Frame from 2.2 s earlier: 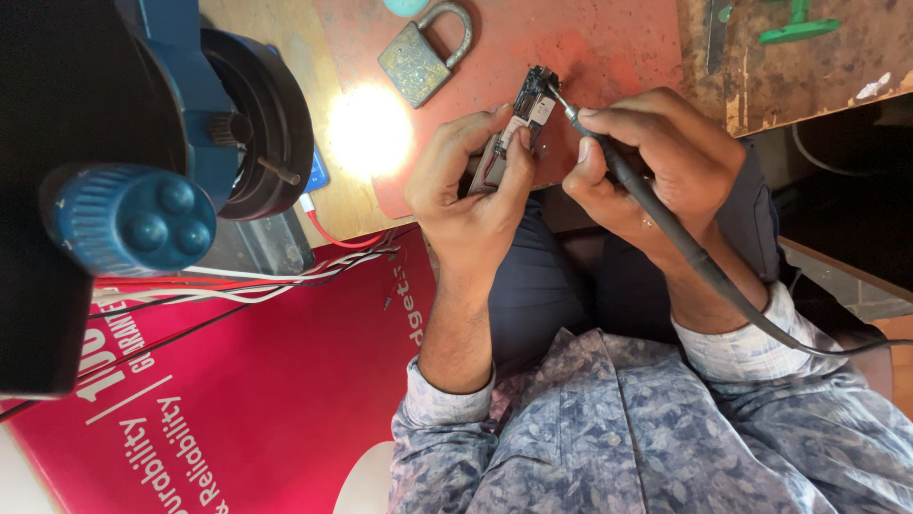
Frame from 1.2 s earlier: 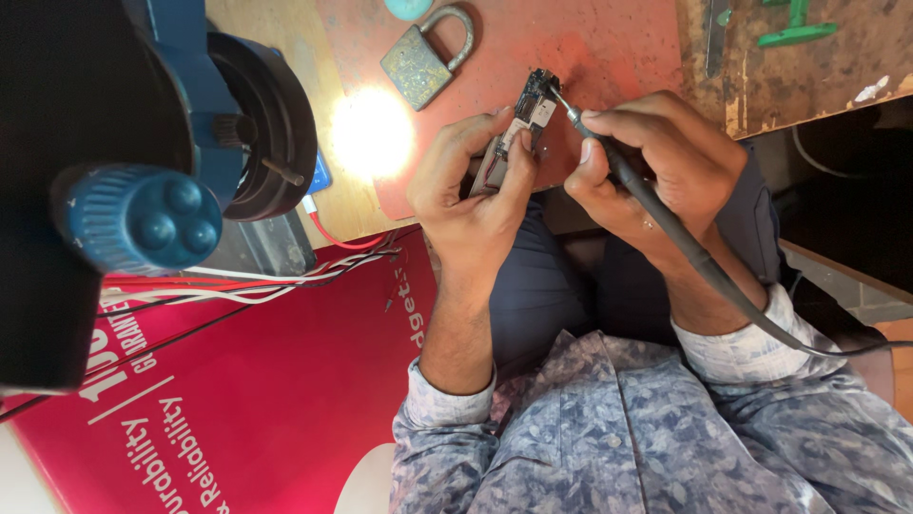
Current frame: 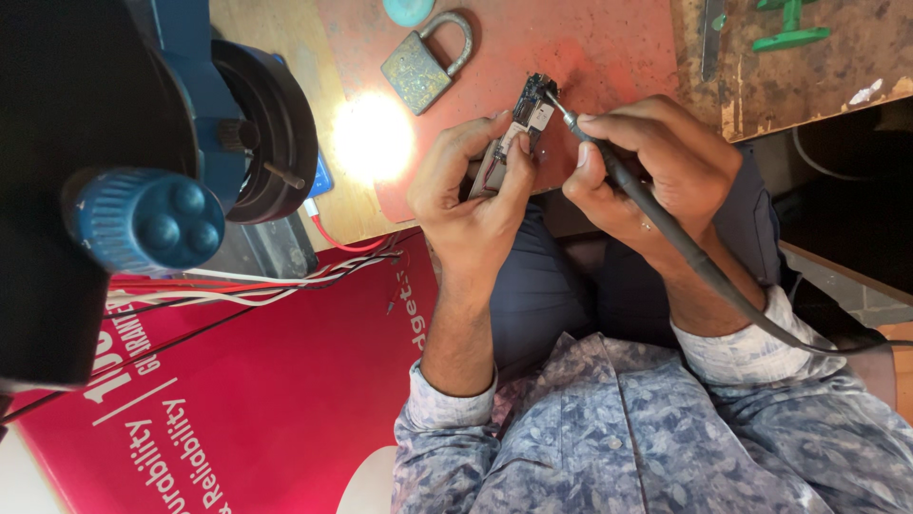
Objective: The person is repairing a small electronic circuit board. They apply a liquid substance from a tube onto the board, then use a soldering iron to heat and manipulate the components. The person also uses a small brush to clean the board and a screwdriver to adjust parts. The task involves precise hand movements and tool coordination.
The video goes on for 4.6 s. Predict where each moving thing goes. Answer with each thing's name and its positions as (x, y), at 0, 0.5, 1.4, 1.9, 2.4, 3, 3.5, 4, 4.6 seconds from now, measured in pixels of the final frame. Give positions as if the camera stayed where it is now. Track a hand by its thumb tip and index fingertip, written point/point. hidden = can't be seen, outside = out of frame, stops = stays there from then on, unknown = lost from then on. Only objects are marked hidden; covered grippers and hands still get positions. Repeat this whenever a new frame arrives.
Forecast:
small phone circuit board: (514, 137) (513, 137) (508, 94) (534, 56) (572, 70) (686, 45) (733, 116) (580, 194) (519, 225)
black soldering iron: (660, 220) (667, 219) (725, 36) outside (883, 1) outside outside (684, 271) (608, 273)
left hand: (519, 141)/(503, 119) (521, 140)/(503, 119) (512, 83)/(494, 66) (543, 11)/(527, 8) (583, 36)/(562, 35) (695, 14)/(671, 14) (755, 86)/(731, 85) (583, 180)/(562, 182) (524, 217)/(505, 227)
right hand: (578, 138)/(595, 116) (585, 140)/(602, 118) outside outside outside outside (885, 134)/outside (641, 229)/(660, 194) (564, 246)/(575, 218)

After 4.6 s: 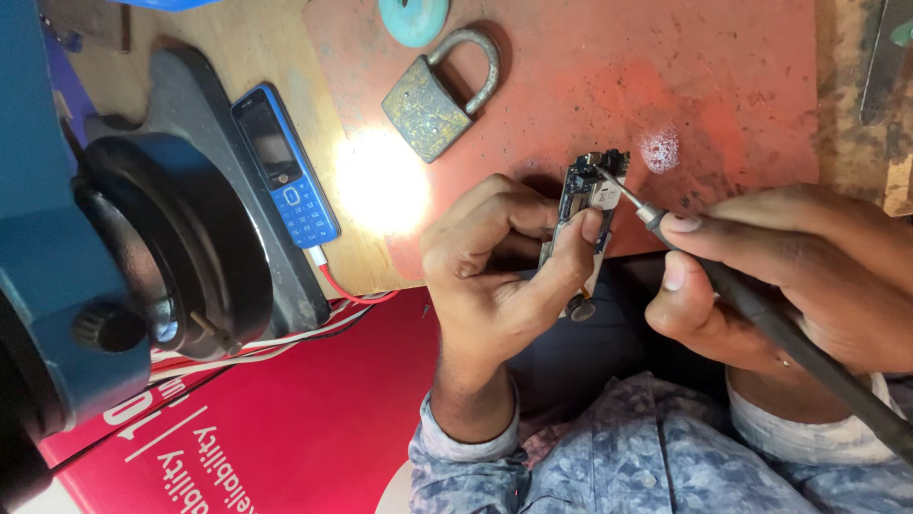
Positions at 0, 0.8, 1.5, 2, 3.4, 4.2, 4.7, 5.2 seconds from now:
small phone circuit board: (583, 231) (550, 246) stops
black soldering iron: (763, 314) (714, 295) (708, 295) (710, 302) (715, 309) stops
left hand: (591, 217)/(560, 236) (551, 233)/(529, 255) stops
right hand: (667, 259)/(688, 214) (636, 265)/(634, 217) (622, 261)/(624, 217) (618, 263)/(626, 223) (616, 268)/(627, 226) (610, 258)/(625, 219) stops

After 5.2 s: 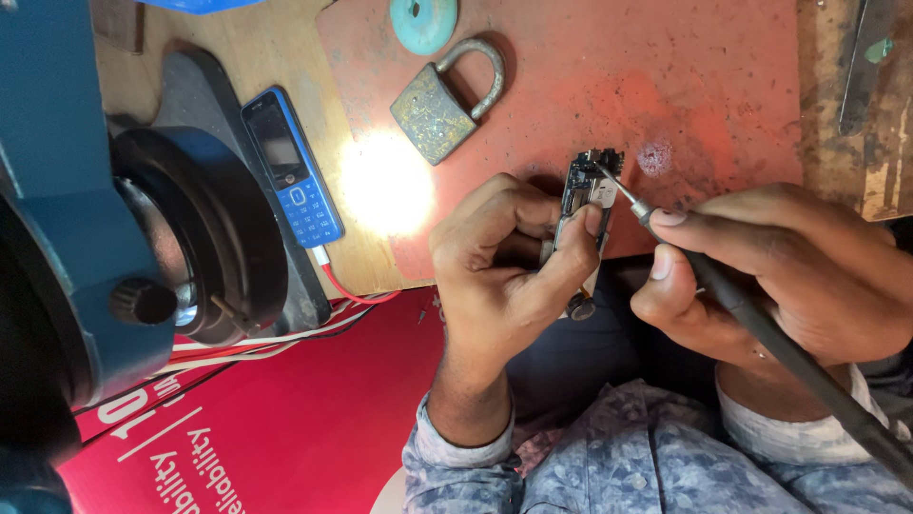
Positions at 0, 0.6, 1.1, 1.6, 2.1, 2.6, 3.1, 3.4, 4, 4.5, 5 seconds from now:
small phone circuit board: (585, 228) (585, 229) (584, 228) (585, 228) (585, 230) (582, 230) (583, 230) (581, 231) (575, 244) (555, 271) (541, 280)
black soldering iron: (753, 318) (752, 318) (749, 319) (751, 321) (755, 325) (755, 327) (755, 326) (755, 327) (761, 365) (750, 425) (739, 436)
left hand: (592, 212)/(563, 228) (592, 215)/(562, 231) (591, 214)/(563, 229) (591, 212)/(563, 227) (589, 216)/(563, 228) (589, 213)/(560, 229) (589, 214)/(562, 228) (589, 214)/(559, 230) (585, 225)/(556, 240) (565, 242)/(544, 253) (547, 257)/(526, 262)
right hand: (654, 244)/(674, 206) (653, 243)/(676, 206) (648, 245)/(674, 206) (644, 245)/(674, 206) (651, 243)/(675, 203) (649, 247)/(672, 209) (645, 251)/(669, 207) (647, 247)/(670, 209) (641, 257)/(669, 223) (621, 281)/(639, 262) (613, 303)/(635, 283)

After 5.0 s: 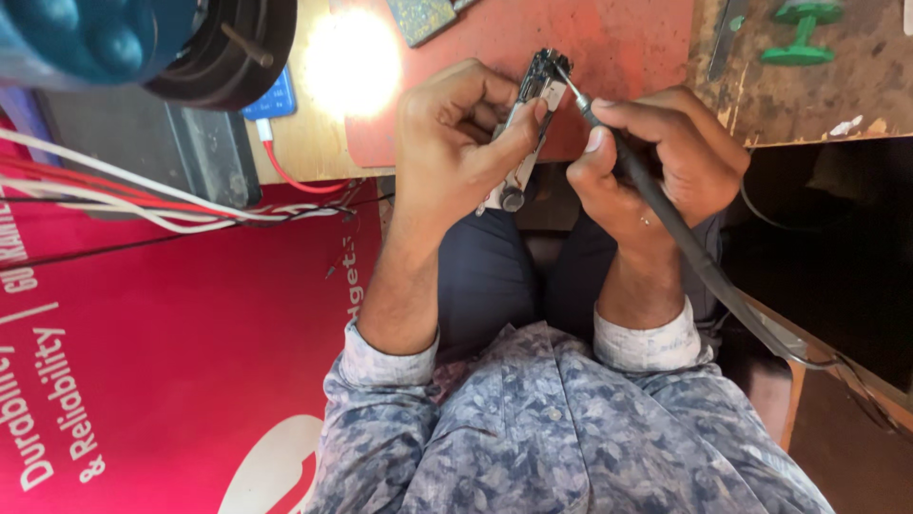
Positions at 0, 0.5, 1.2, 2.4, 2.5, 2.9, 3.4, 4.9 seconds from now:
small phone circuit board: (526, 130) (503, 132) (524, 115) (565, 102) (567, 101) (575, 150) (575, 196) (587, 202)
black soldering iron: (668, 217) (658, 207) (675, 199) (716, 200) (711, 212) (688, 302) (688, 374) (710, 378)
left hand: (537, 105)/(517, 113) (518, 101)/(502, 116) (537, 79)/(530, 87) (567, 82)/(560, 81) (568, 84)/(563, 81) (567, 143)/(564, 133) (573, 197)/(564, 191) (586, 201)/(570, 201)
right hand: (592, 117)/(607, 103) (591, 121)/(604, 104) (590, 100)/(606, 84) (633, 103)/(645, 86) (634, 112)/(648, 94) (621, 207)/(648, 170) (607, 254)/(638, 236) (626, 252)/(672, 238)

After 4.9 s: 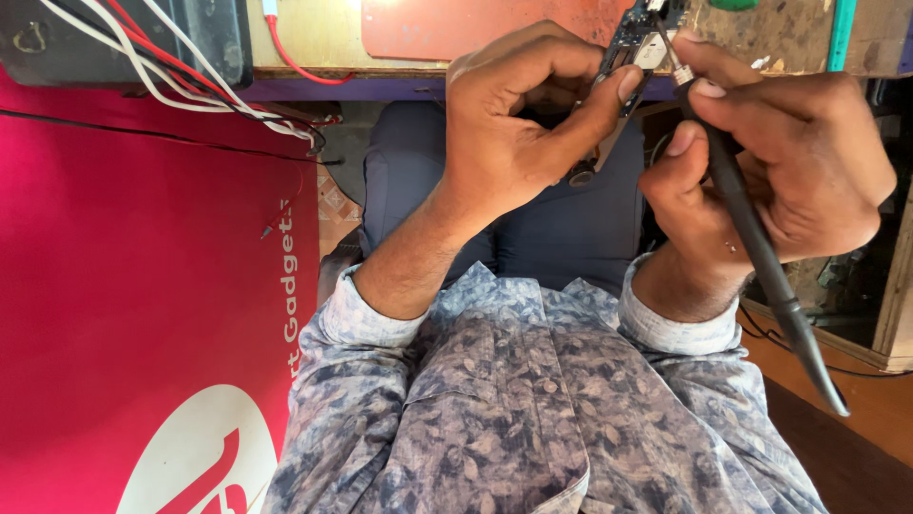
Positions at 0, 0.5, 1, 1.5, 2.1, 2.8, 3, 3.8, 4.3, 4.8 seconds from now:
small phone circuit board: (626, 81) (628, 85) (627, 87) (629, 85) (629, 83) (626, 83) (623, 76) (618, 68) (618, 72) (623, 113)
black soldering iron: (745, 218) (752, 221) (754, 221) (753, 221) (758, 219) (760, 216) (759, 205) (753, 191) (768, 198) (828, 184)
left hand: (626, 79)/(608, 82) (629, 80)/(607, 85) (629, 81)/(610, 85) (629, 84)/(609, 83) (630, 83)/(607, 84) (628, 82)/(611, 84) (625, 72)/(617, 73) (620, 62)/(620, 50) (619, 65)/(616, 60) (619, 103)/(604, 112)
right hand: (676, 107)/(714, 95) (687, 101)/(717, 92) (688, 116)/(726, 101) (691, 112)/(726, 99) (696, 113)/(725, 98) (700, 105)/(729, 96) (695, 90)/(724, 82) (686, 67)/(706, 55) (699, 80)/(731, 67) (811, 86)/(824, 57)

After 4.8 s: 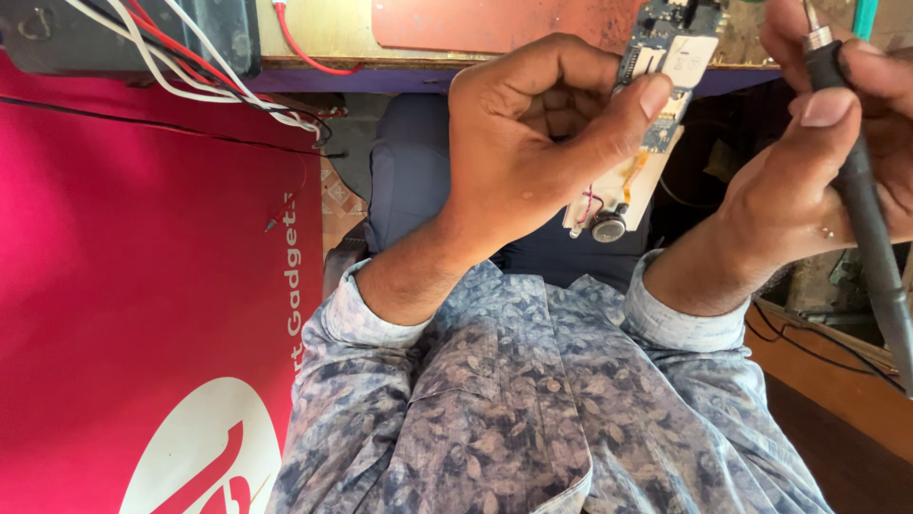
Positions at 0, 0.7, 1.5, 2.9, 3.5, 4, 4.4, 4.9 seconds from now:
small phone circuit board: (649, 111) (672, 130) (680, 124) (683, 117) (682, 115) stops
black soldering iron: (859, 193) (859, 210) (831, 262) (825, 262) (814, 269) stops
left hand: (646, 101)/(629, 110) (666, 126)/(645, 131) (672, 126)/(639, 132) (678, 128)/(646, 121) (673, 131)/(645, 122) (676, 129)/(644, 123) stops
right hand: (847, 90)/(863, 60) (847, 113)/(860, 81) (791, 195)/(823, 151) (767, 185)/(803, 154) (753, 195)/(795, 157) (765, 190)/(799, 158) stops

